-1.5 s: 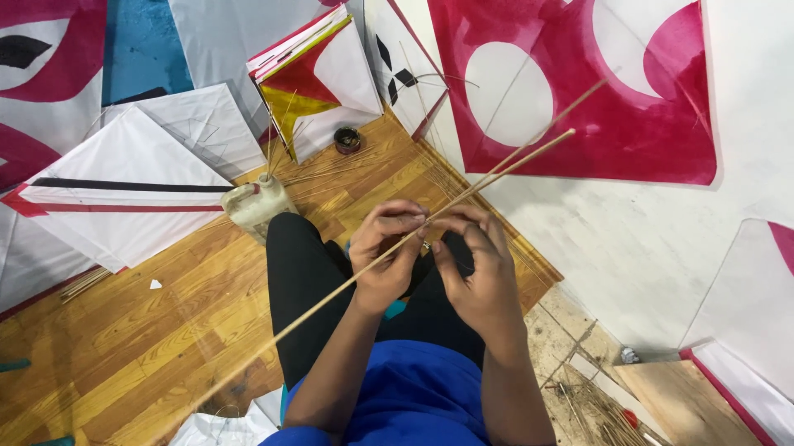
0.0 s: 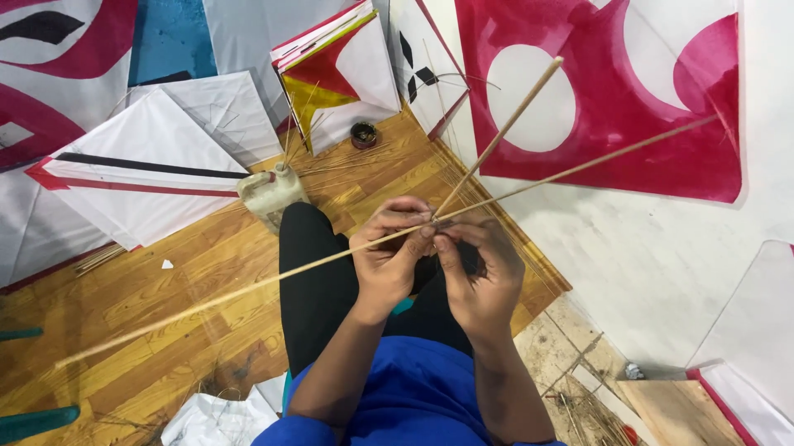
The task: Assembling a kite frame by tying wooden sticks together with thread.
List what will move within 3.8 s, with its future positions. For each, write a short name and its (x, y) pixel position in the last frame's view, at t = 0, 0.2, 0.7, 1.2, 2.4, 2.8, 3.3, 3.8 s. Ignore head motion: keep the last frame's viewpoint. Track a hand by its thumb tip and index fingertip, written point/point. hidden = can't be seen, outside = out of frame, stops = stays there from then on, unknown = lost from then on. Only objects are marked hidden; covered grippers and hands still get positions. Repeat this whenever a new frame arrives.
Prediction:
left hand: (429, 223)/(426, 219) (429, 223)/(426, 218) (436, 226)/(433, 220) (436, 220)/(434, 215) (434, 219)/(433, 214) (437, 221)/(435, 215) (441, 223)/(437, 216) (443, 231)/(438, 220)
right hand: (437, 235)/(440, 232) (439, 238)/(439, 239) (432, 246)/(439, 241) (432, 238)/(438, 235) (441, 230)/(439, 233) (432, 250)/(435, 248) (444, 226)/(450, 226) (455, 235)/(492, 237)

